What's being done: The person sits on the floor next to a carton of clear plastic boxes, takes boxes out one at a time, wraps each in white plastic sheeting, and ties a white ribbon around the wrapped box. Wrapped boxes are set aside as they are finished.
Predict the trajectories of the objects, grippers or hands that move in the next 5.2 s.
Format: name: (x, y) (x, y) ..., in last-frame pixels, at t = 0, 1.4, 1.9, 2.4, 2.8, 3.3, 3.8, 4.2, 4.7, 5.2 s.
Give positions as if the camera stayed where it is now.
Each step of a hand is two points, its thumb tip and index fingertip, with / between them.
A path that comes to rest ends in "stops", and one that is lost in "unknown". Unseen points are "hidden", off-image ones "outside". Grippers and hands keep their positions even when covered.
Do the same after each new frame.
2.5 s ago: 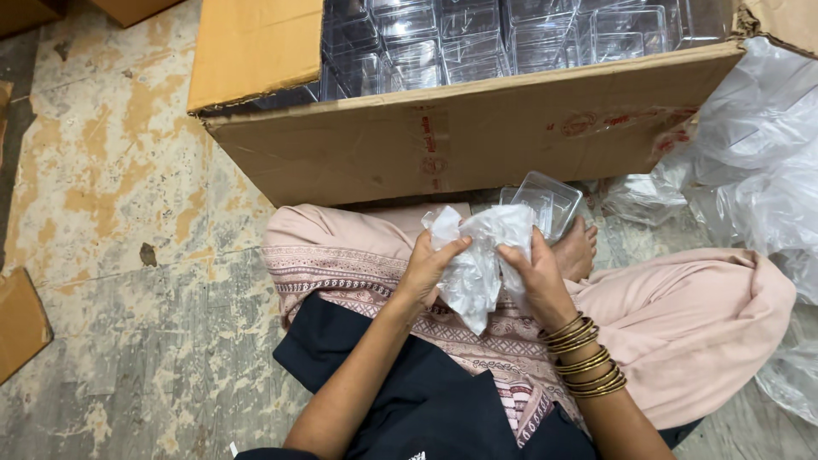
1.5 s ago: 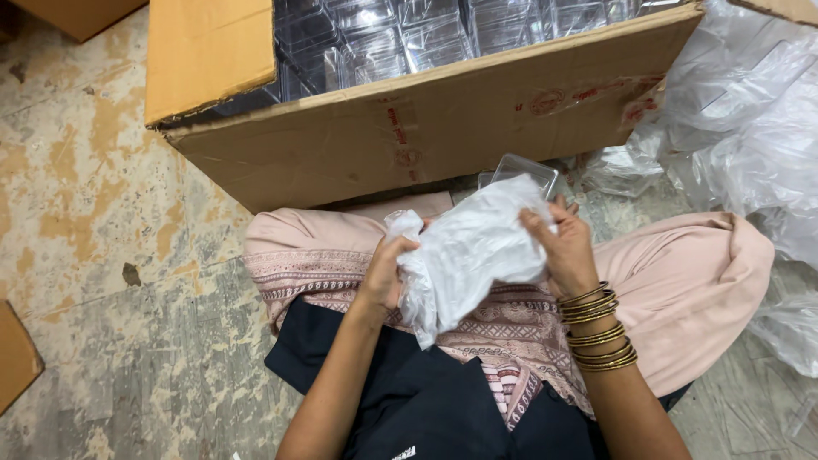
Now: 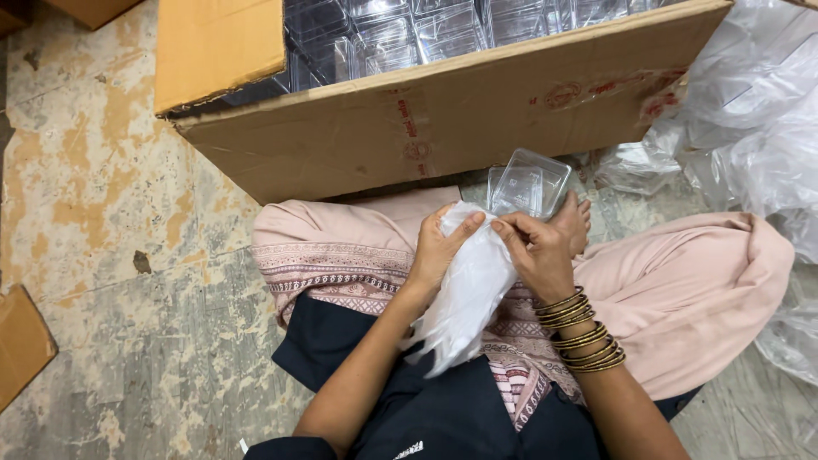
bundle of white plastic sheets: (463, 287) (440, 282) (484, 226) (479, 236) (475, 262) (478, 263) (484, 267) stops
left hand: (480, 215)/(483, 219) (465, 243)/(477, 238) (476, 228)/(489, 226) (463, 193)/(471, 202) (483, 203)/(488, 201) (494, 206)/(492, 200) (493, 210)/(490, 201) (493, 211)/(491, 206) (490, 211)/(488, 214) (491, 218)/(492, 217)
right hand: (496, 225)/(501, 224) (479, 334)/(477, 229) (499, 228)/(510, 207) (489, 234)/(485, 225) (508, 209)/(511, 209) (517, 212)/(512, 210) (507, 219)/(506, 213) (513, 214)/(504, 214) (505, 223)/(505, 215) (510, 224)/(508, 222)

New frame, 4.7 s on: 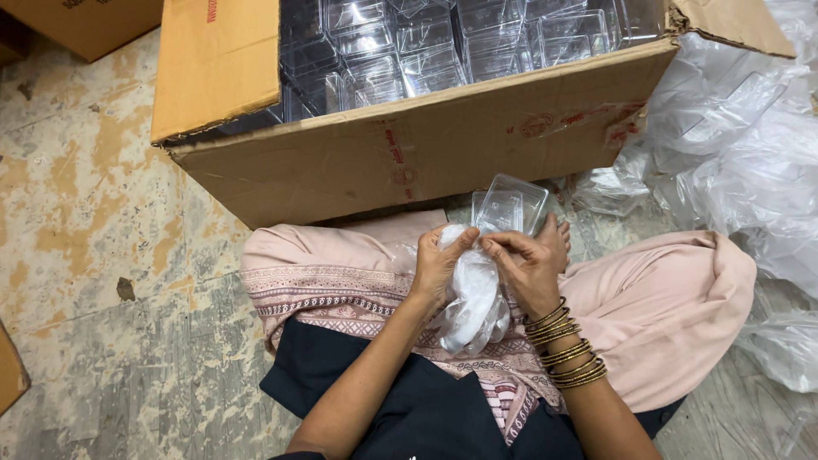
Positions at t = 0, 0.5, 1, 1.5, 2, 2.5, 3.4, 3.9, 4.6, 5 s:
bundle of white plastic sheets: (470, 293) (471, 293) (470, 296) (481, 307) (467, 300) (465, 252) (474, 276) (471, 294) (432, 290) (446, 289)
single white plastic sheet: hidden hidden hidden hidden hidden hidden hidden (545, 256) (555, 162) (489, 214)
left hand: (475, 233)/(474, 237) (476, 240)/(477, 239) (469, 234)/(471, 233) (494, 251)/(496, 257) (488, 233)/(493, 235) (503, 219)/(504, 195) (484, 219)/(489, 227) (496, 231)/(503, 241) (443, 211)/(451, 221) (472, 225)/(461, 211)
right hand: (489, 245)/(489, 237) (494, 245)/(492, 244) (495, 247)/(493, 243) (556, 223)/(544, 230) (523, 231)/(516, 240) (552, 222)/(558, 192) (517, 230)/(510, 216) (595, 223)/(593, 224) (553, 190)/(544, 195) (488, 261)/(487, 255)

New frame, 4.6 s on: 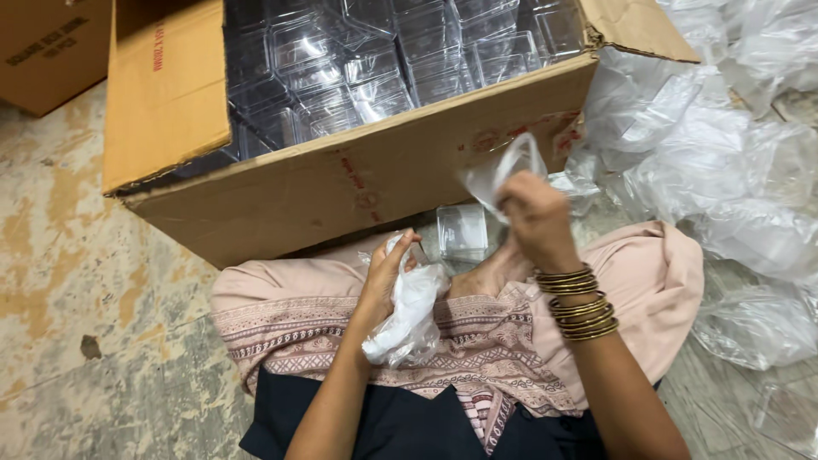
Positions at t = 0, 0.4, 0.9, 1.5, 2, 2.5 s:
bundle of white plastic sheets: (408, 310) (423, 308) (401, 306) (414, 303) (412, 278) (424, 288)
single white plastic sheet: (507, 175) (455, 230) (454, 231) (470, 232) (463, 229) (475, 228)
left hand: (410, 232)/(419, 240) (440, 242)/(430, 229) (450, 260)/(440, 245) (468, 252)/(459, 250) (475, 260)/(472, 255) (476, 279)/(481, 265)
right hand: (510, 202)/(502, 207) (458, 275)/(458, 269) (529, 267)/(542, 241) (516, 258)/(529, 244) (484, 261)/(493, 229) (503, 256)/(502, 230)

